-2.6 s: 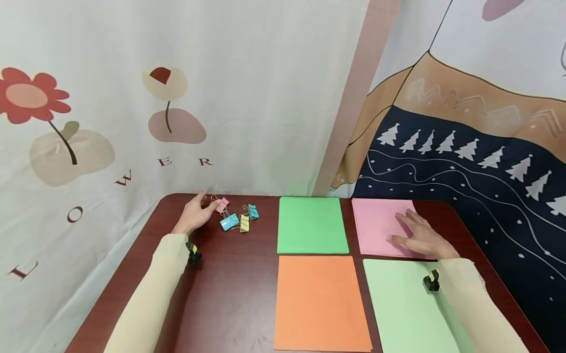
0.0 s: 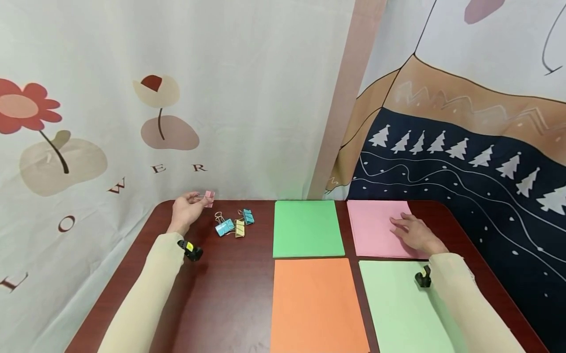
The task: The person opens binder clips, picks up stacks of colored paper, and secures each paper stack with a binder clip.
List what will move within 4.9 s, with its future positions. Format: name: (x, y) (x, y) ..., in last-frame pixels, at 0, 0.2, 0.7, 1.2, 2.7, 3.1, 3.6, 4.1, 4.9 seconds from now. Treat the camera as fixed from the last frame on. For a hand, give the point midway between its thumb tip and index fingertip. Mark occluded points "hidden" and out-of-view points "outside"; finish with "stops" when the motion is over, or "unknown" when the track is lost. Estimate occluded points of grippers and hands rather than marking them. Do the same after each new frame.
pink binder clip: (210, 198) (214, 197) (227, 198) (239, 205) (266, 217) (271, 218) (275, 219) (283, 220) (296, 220)
left hand: (195, 195) (200, 195) (211, 196) (224, 203) (252, 216) (257, 217) (261, 216) (269, 218) (282, 219)
right hand: (385, 224) (386, 224) (386, 224) (396, 224) (408, 227) (409, 215) (411, 215) (410, 217) (395, 217)

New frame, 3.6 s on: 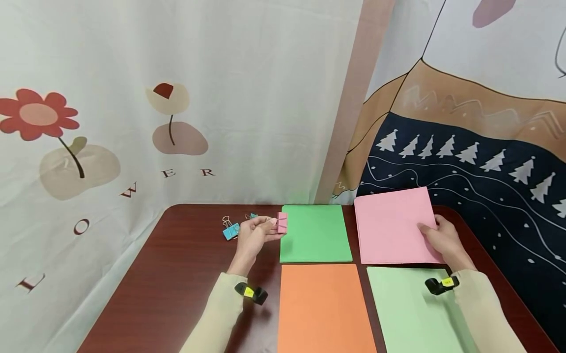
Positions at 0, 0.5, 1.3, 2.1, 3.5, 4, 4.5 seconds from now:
pink binder clip: (282, 223) (290, 224) (303, 224) (310, 226) (317, 231) (319, 231) (332, 228)
pink paper stack: (397, 227) (397, 229) (383, 227) (367, 228) (357, 232) (358, 232) (372, 231)
left hand: (268, 220) (275, 222) (289, 223) (295, 225) (303, 229) (307, 228) (316, 224)
right hand: (420, 220) (419, 222) (404, 222) (387, 222) (376, 226) (378, 225) (391, 224)

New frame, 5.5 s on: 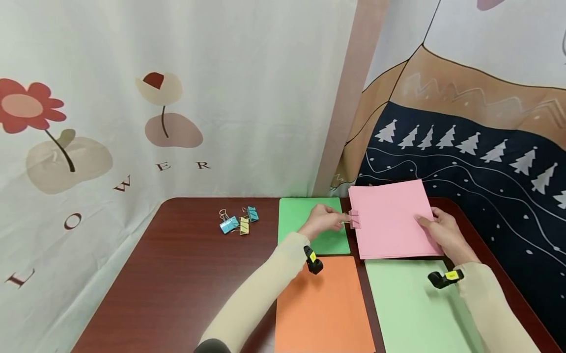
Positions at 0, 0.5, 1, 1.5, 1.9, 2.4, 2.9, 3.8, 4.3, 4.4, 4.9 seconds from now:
left hand: (341, 218) (348, 223) (354, 221) (355, 221) (352, 220) (347, 206) (329, 203) (252, 196) (223, 201) (219, 202) (208, 206)
right hand: (413, 212) (419, 213) (420, 219) (419, 221) (420, 222) (421, 214) (422, 222) (419, 256) (422, 275) (423, 277) (428, 277)

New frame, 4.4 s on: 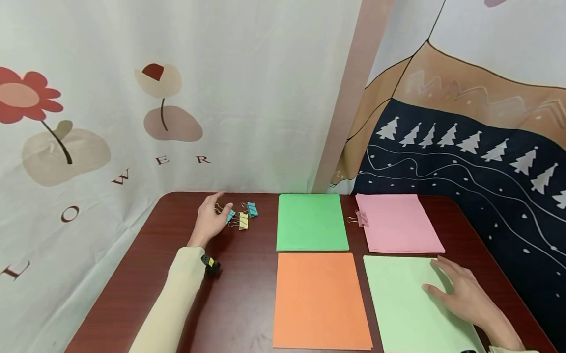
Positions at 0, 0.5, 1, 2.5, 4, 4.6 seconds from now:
left hand: (218, 197) (208, 201) (205, 204) (208, 209) (208, 207) (204, 203)
right hand: (421, 274) (426, 275) (432, 280) (434, 291) (434, 292) (440, 270)

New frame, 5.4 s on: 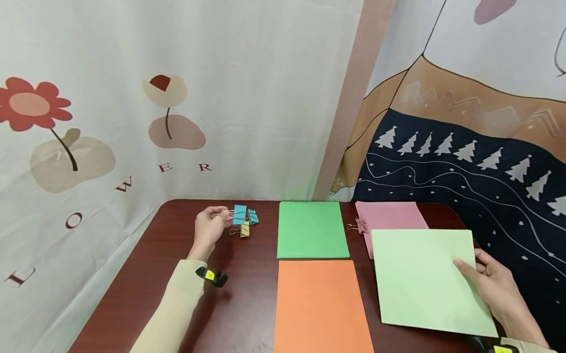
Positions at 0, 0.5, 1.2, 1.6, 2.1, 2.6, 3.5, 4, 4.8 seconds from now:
large blue binder clip: (240, 215) (254, 215) (272, 218) (282, 220) (293, 223) (298, 228) (304, 232) (309, 231) (323, 234)
pale green paper stack: (429, 279) (415, 257) (388, 239) (376, 235) (363, 236) (355, 238) (353, 237) (349, 238) (365, 241)
left hand: (218, 210) (233, 210) (252, 212) (263, 214) (273, 218) (278, 223) (285, 227) (290, 227) (305, 231)
right hand: (446, 256) (435, 237) (409, 220) (396, 217) (384, 217) (376, 219) (373, 219) (370, 220) (385, 221)

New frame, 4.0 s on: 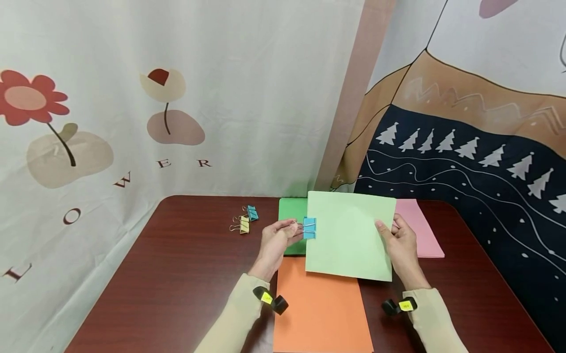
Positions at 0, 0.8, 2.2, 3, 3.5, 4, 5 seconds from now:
large blue binder clip: (310, 228) (324, 231) (366, 259) (389, 288) (391, 299) stops
pale green paper stack: (349, 235) (366, 238) (412, 263) (437, 298) (433, 308) (429, 308) (423, 313)
left hand: (290, 223) (305, 228) (348, 262) (371, 293) (371, 301) (370, 302) (317, 231)
right hand: (371, 217) (386, 218) (429, 241) (451, 269) unknown

